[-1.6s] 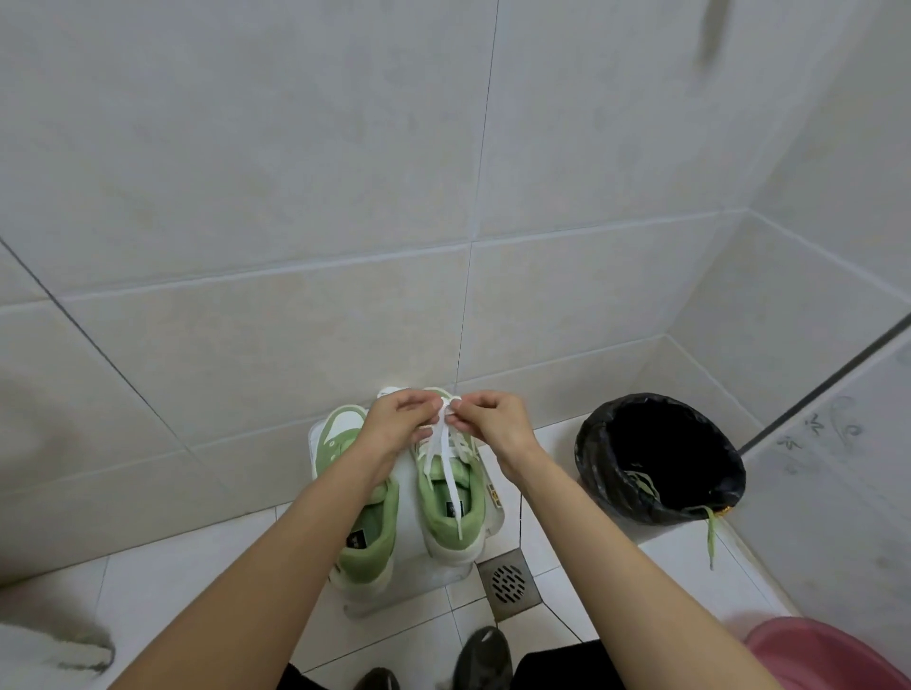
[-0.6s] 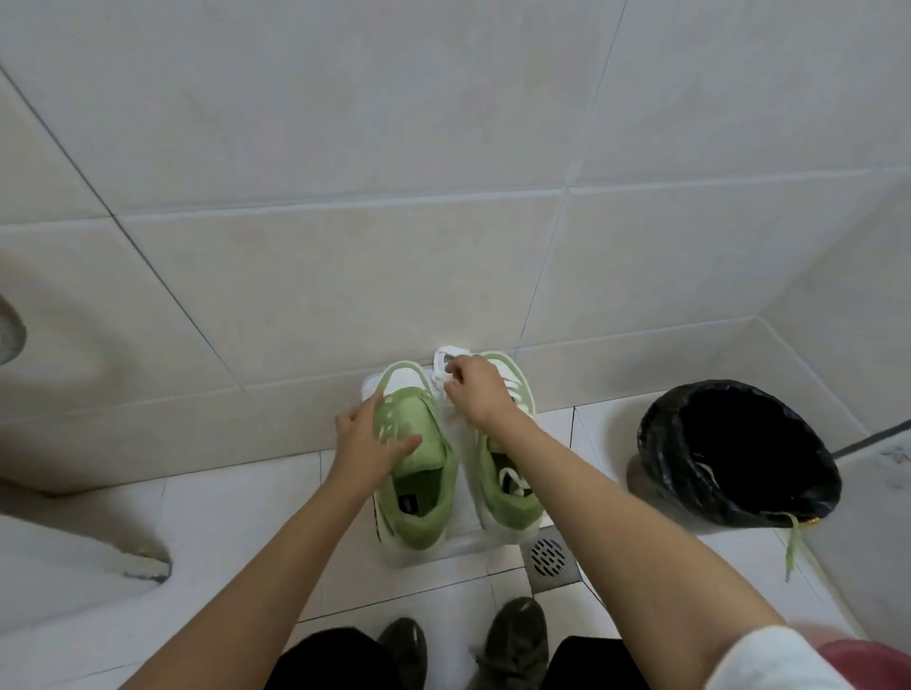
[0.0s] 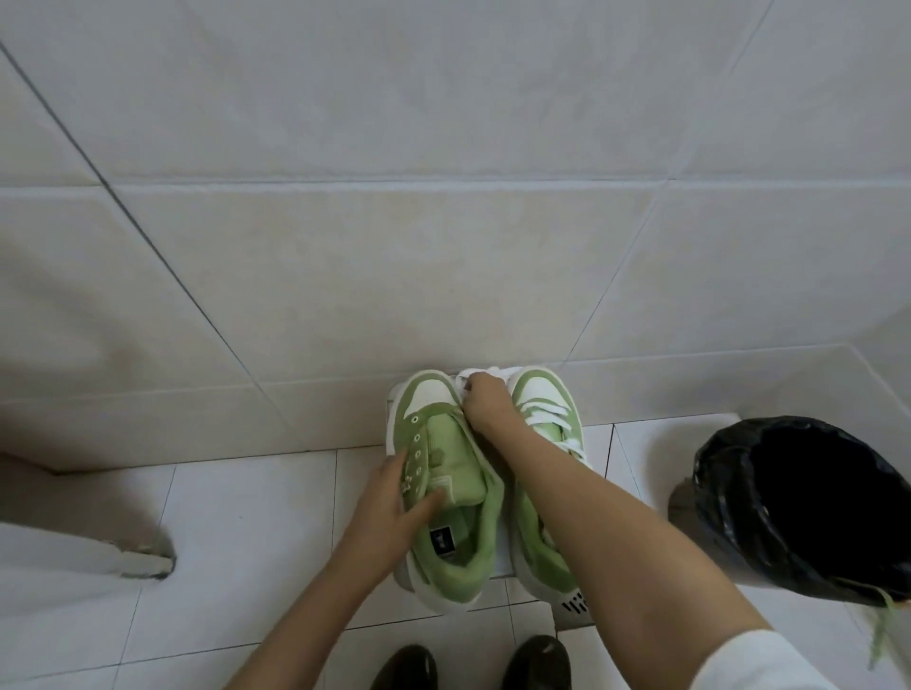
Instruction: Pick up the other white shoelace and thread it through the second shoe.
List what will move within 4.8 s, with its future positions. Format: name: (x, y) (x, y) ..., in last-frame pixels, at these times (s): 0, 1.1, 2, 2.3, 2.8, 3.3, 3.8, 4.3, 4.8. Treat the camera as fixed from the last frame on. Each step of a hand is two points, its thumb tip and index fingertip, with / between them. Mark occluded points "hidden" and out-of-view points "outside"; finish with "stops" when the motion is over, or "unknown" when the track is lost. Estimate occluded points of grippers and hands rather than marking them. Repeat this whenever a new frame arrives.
green and white sneaker: (446, 488) outside outside stops
left hand: (455, 487)/(439, 446) outside unknown
right hand: (474, 392)/(467, 394) outside unknown

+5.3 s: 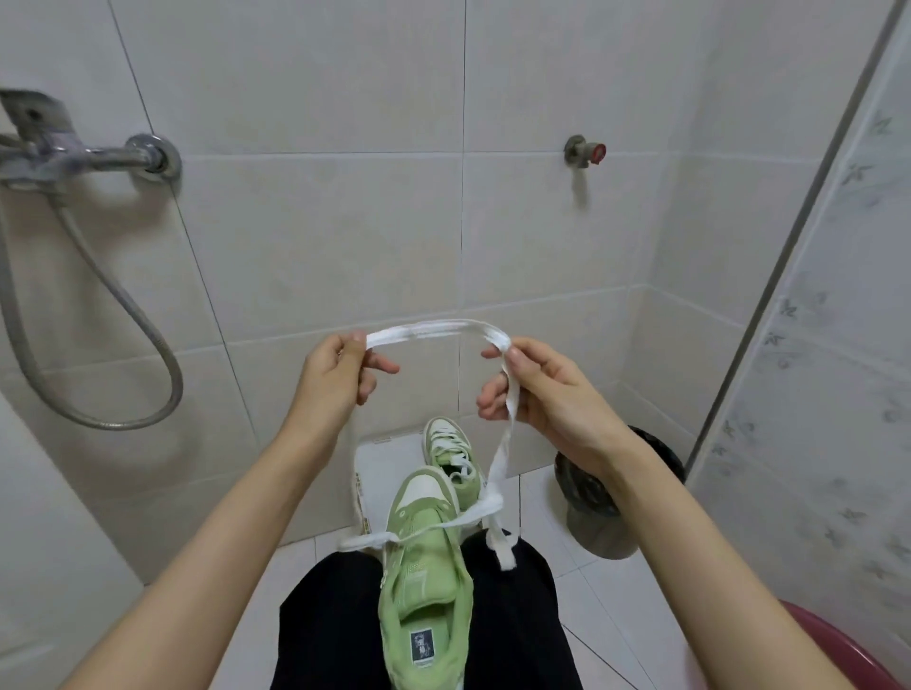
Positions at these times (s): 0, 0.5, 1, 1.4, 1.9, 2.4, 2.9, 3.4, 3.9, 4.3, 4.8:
green and white sneaker: (426, 583) (426, 583) (426, 583) (426, 583) (426, 583) (432, 600) stops
white shoelace: (438, 329) (461, 378) (422, 371) (408, 392) (430, 470) stops
left hand: (356, 329)/(369, 350) (467, 352)/(464, 378) (384, 342)/(381, 372) (318, 345)/(326, 371) (387, 458)/(364, 457) (437, 498)/(434, 490) (439, 512)/(434, 498) (440, 510)/(433, 499) (440, 506)/(433, 498) (442, 507)/(434, 497) (428, 517)/(423, 502)
right hand: (506, 352)/(480, 357) (454, 362)/(444, 384) (456, 386)/(448, 405) (493, 434)/(487, 447) (490, 451)/(483, 457) (464, 458)/(457, 478) (452, 477)/(451, 478) (450, 476)/(450, 478) (444, 479)/(457, 487) (444, 480)/(448, 478) (442, 486)/(450, 496)

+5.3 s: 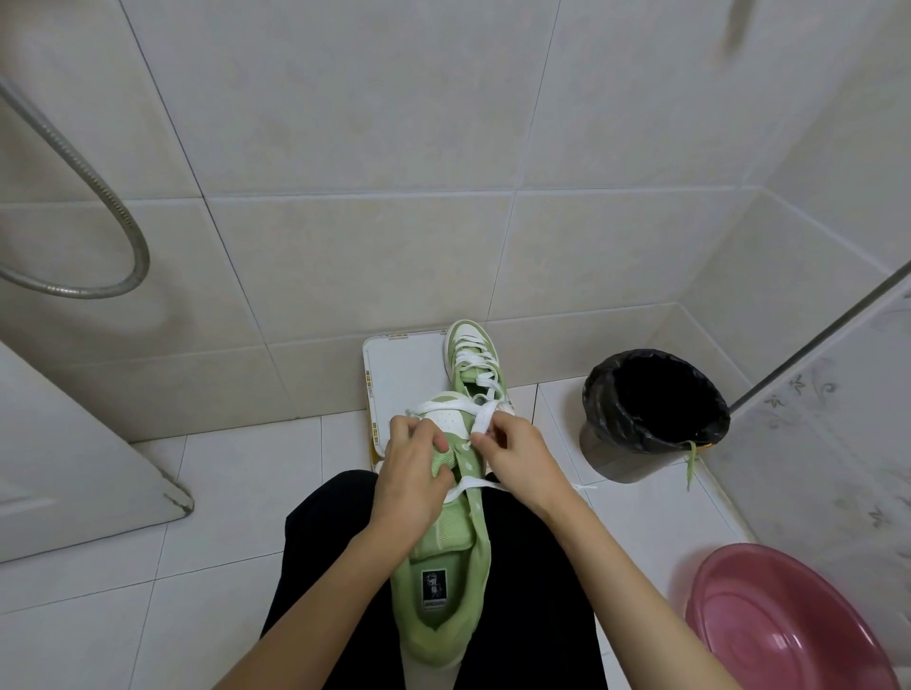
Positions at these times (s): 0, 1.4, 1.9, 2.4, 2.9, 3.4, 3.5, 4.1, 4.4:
left hand: (443, 463)/(443, 445) (448, 464)/(458, 454) (459, 457)/(455, 457) (459, 450)/(460, 453) stops

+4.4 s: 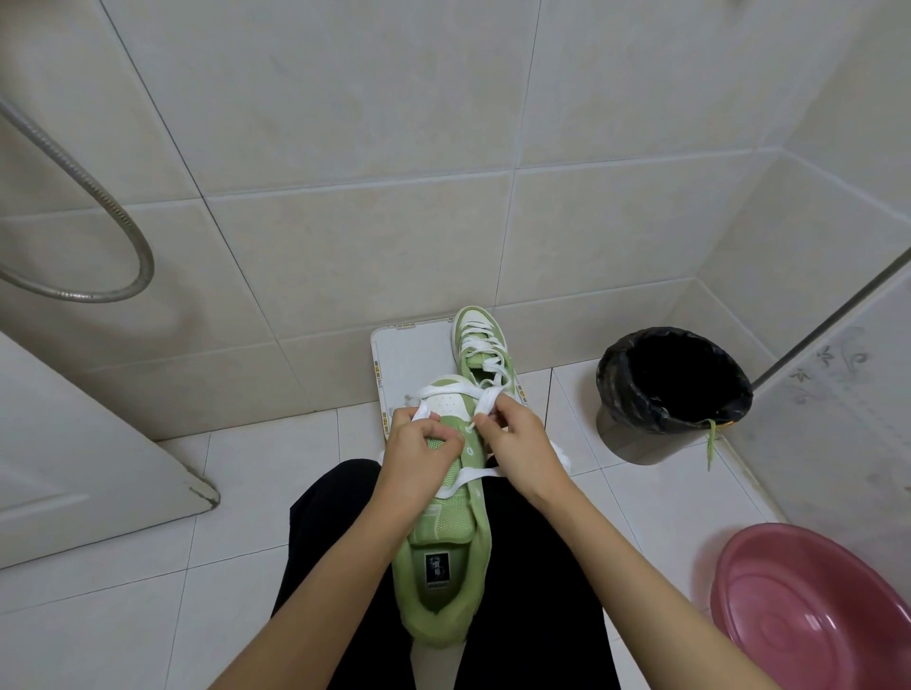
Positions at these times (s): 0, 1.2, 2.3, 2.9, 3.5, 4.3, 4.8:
green and white sneaker: (446, 512) (441, 515) (448, 514) (446, 516) (450, 518) (456, 519) (467, 520)
left hand: (461, 434)/(466, 439) (462, 434)/(466, 442) (451, 437)/(457, 442) (463, 456)/(451, 436) (459, 457)/(453, 443) (449, 442)/(450, 442) (455, 438)/(454, 441)
right hand: (478, 415)/(482, 428) (477, 415)/(487, 428) (474, 420)/(485, 435) (456, 446)/(476, 433) (478, 456)/(485, 463) stops

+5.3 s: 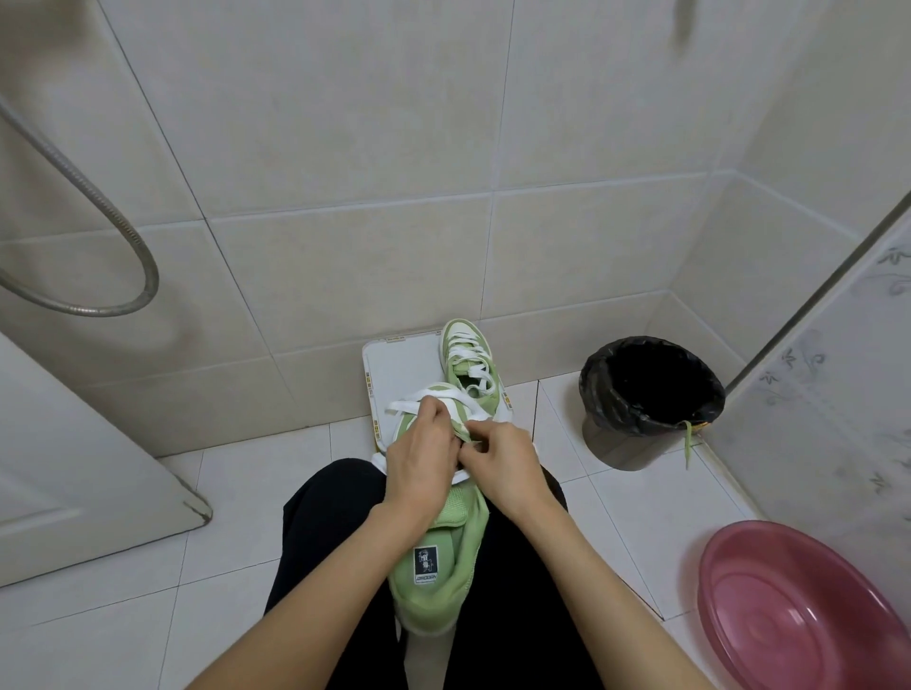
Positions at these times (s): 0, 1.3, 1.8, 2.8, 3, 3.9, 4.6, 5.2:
green and white sneaker: (447, 509) (437, 508) stops
white shoelace: (444, 401) (450, 401) (426, 420) (425, 423) (433, 417) (416, 453) (414, 454) (425, 468)
left hand: (446, 430)/(441, 432) (446, 427)/(434, 434) (404, 465)/(396, 489) (405, 456)/(400, 456) (436, 457)/(415, 438) (413, 490)/(381, 498) (424, 512)/(389, 543) (439, 495)/(398, 501)
right hand: (466, 448)/(478, 459) (456, 443)/(469, 462) (457, 448)/(455, 463) (446, 448)/(468, 470) (444, 452)/(465, 472) (445, 442)/(457, 480) (460, 441)/(477, 469) (449, 444)/(475, 475)

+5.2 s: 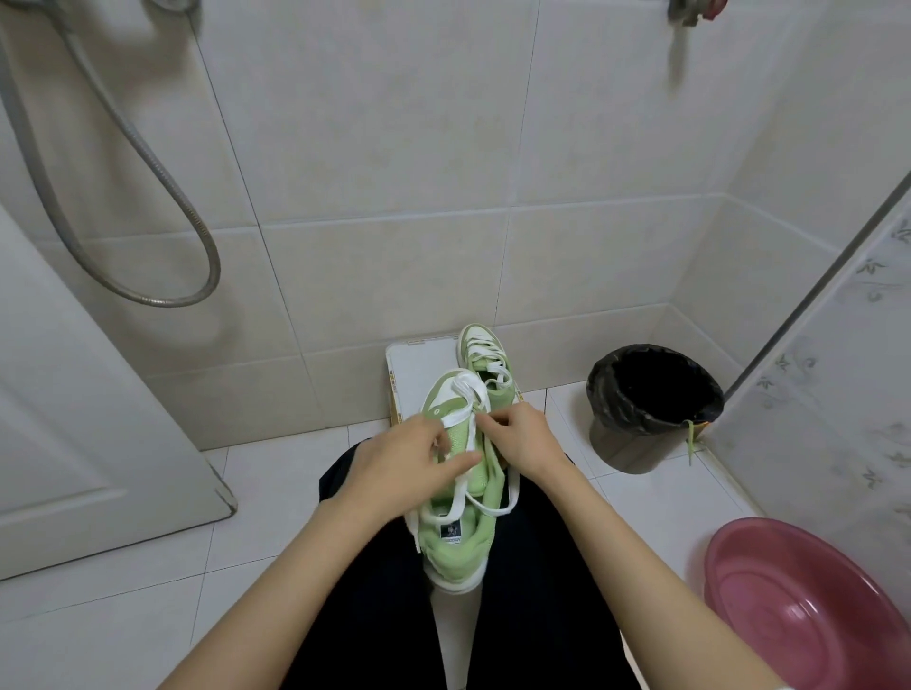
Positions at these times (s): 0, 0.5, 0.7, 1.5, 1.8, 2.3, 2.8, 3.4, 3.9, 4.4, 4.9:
white shoelace: (463, 427) (472, 430) (465, 464) (460, 507) (481, 433) (396, 370) (331, 397) (386, 424) (458, 490) (421, 477) (461, 435)
left hand: (476, 448)/(438, 456) (462, 460)/(441, 475) (451, 529)/(420, 540) (456, 451)/(459, 466) (472, 428)/(480, 439) (267, 277)/(284, 320) (270, 291)/(291, 330) (302, 443)/(339, 440) (501, 437)/(487, 453) (428, 387)/(431, 404) (404, 362)/(402, 378)
right hand: (479, 415)/(503, 440) (490, 413)/(511, 432) (488, 413)/(507, 433) (525, 484)/(522, 493) (514, 436)/(509, 444) (534, 411)/(527, 429) (483, 414)/(495, 442) (478, 391)/(459, 391) (516, 453)/(513, 464) (472, 458)/(501, 469) (507, 426)/(506, 438)

